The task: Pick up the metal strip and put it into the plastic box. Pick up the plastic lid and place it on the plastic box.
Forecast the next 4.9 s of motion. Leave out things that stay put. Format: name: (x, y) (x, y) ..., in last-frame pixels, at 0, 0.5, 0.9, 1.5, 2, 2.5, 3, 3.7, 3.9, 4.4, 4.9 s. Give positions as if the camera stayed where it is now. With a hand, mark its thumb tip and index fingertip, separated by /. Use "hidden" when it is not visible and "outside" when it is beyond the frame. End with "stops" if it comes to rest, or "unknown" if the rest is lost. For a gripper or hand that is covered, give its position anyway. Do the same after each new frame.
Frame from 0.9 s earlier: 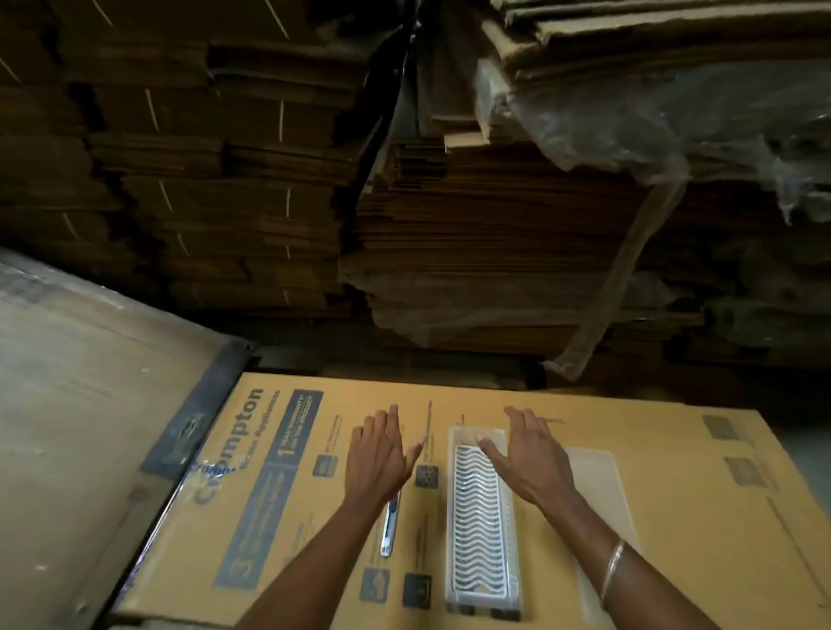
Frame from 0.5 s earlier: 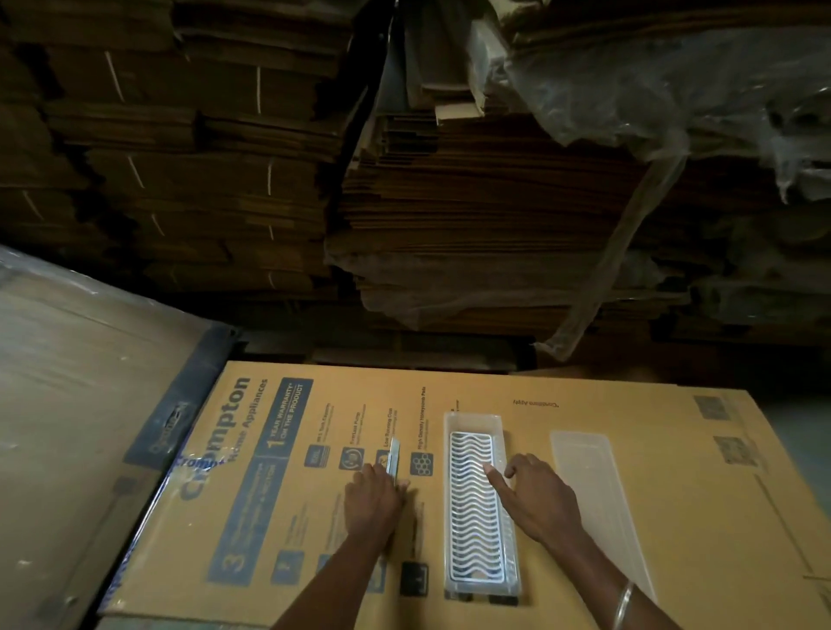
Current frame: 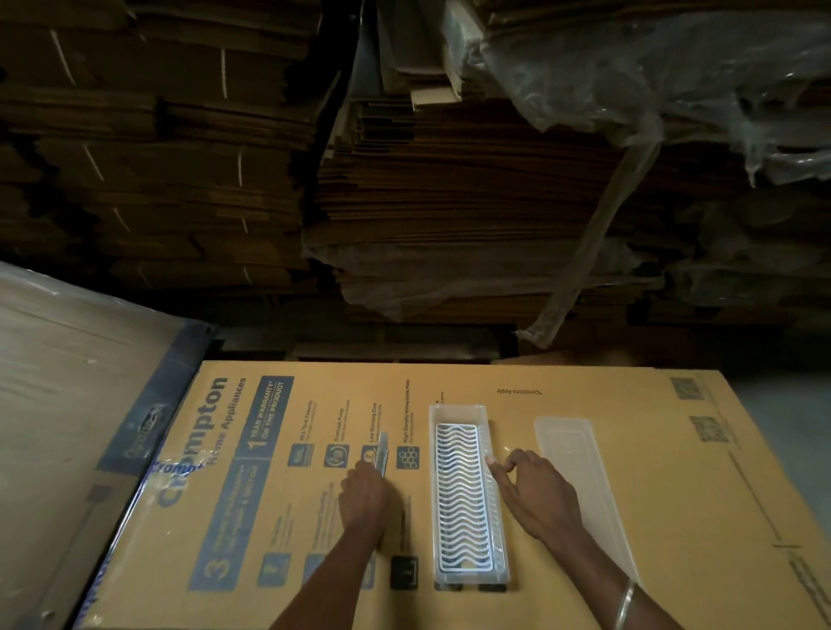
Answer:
slim metal strip: (380, 468) (384, 429) (404, 417) (432, 425) (467, 474) (465, 485) (466, 484) (464, 494) stops
translucent plastic lid: (583, 498) (583, 498) (583, 498) (583, 498) (583, 498) (583, 498) (582, 495) (542, 473) (498, 479) (465, 486) (463, 488)
left hand: (375, 476)/(370, 474) (387, 431)/(386, 432) (403, 421)/(412, 398) (429, 429)/(444, 427) (462, 478)/(460, 474) (459, 490)/(452, 467) (458, 470)/(449, 457) (422, 469)/(414, 476) (425, 482)/(422, 497) (449, 559)/(428, 536) (442, 582)/(428, 534)
right hand: (493, 457)/(505, 470) (500, 452)/(509, 468) (500, 445)/(508, 462) (514, 446)/(522, 463) (551, 456)/(557, 477) (575, 472)/(586, 503) (550, 503)/(589, 472) (504, 475)/(549, 430) (460, 485)/(505, 434) (430, 488)/(476, 440) (427, 494)/(476, 443)

